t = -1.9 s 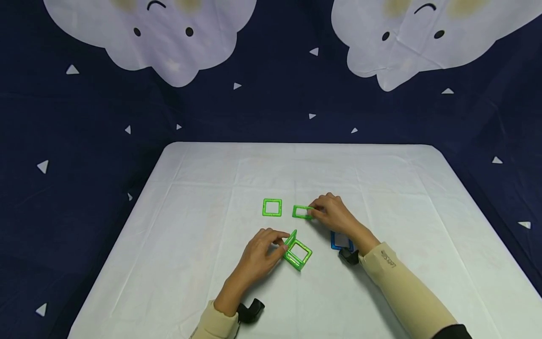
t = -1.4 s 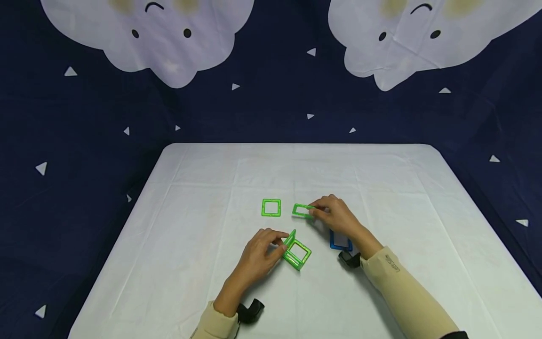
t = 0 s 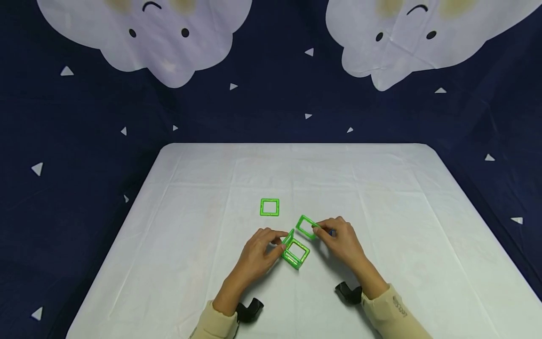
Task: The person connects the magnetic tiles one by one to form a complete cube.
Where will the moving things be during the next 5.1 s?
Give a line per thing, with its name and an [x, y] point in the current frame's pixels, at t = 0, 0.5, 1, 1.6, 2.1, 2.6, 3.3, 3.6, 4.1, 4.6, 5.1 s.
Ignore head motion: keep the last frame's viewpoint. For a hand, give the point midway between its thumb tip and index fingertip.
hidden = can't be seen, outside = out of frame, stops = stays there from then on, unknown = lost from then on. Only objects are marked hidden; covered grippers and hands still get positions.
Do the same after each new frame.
green square magnetic tile: [307, 227] [305, 234] [304, 235] [302, 236] [300, 237] [297, 235] [293, 231] [292, 233] [290, 233] stops
right hand: [314, 230] [313, 235] [310, 238] [308, 239] [307, 240] [306, 234] [304, 226] [302, 215] [289, 204] [282, 201] [274, 204]

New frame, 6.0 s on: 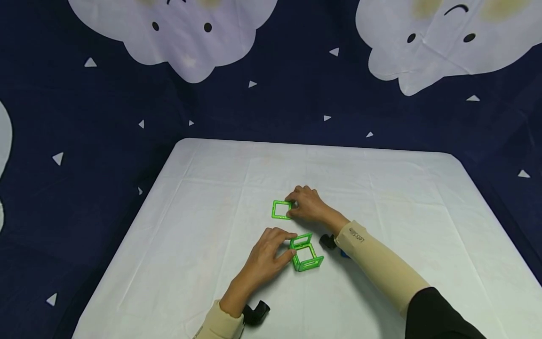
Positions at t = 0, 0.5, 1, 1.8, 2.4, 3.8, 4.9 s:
green square magnetic tile: [282, 209] [283, 208] [283, 209] [284, 212] [295, 209] [322, 226] [325, 244]
right hand: [287, 208] [287, 207] [288, 207] [290, 211] [300, 208] [328, 227] [331, 246]

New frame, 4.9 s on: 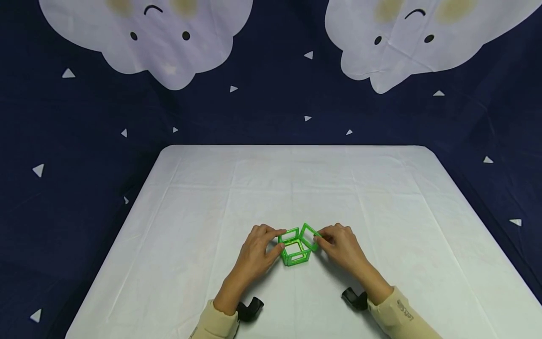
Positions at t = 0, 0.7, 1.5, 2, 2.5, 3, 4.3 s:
green square magnetic tile: [289, 235] [289, 235] [290, 236] [290, 236] [294, 232] [297, 228] [299, 226]
partial cube of green magnetic tiles: [293, 249] [293, 248] [294, 248] [294, 247] [297, 243] [298, 239] [300, 237]
right hand: [315, 240] [311, 245] [314, 244] [327, 237] [345, 236] [348, 240] [350, 242]

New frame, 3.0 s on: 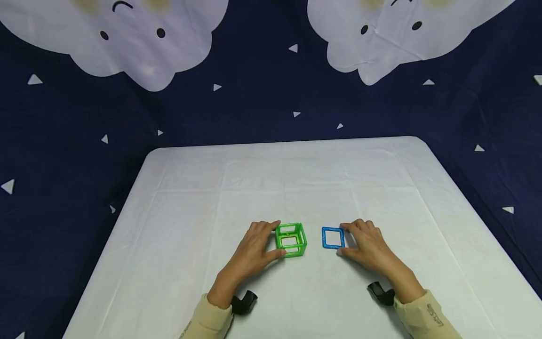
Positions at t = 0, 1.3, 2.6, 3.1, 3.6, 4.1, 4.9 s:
blue square magnetic tile: [333, 237] [333, 238] [306, 216] [295, 224] [291, 230] stops
right hand: [341, 239] [343, 240] [316, 220] [304, 226] [301, 232] stops

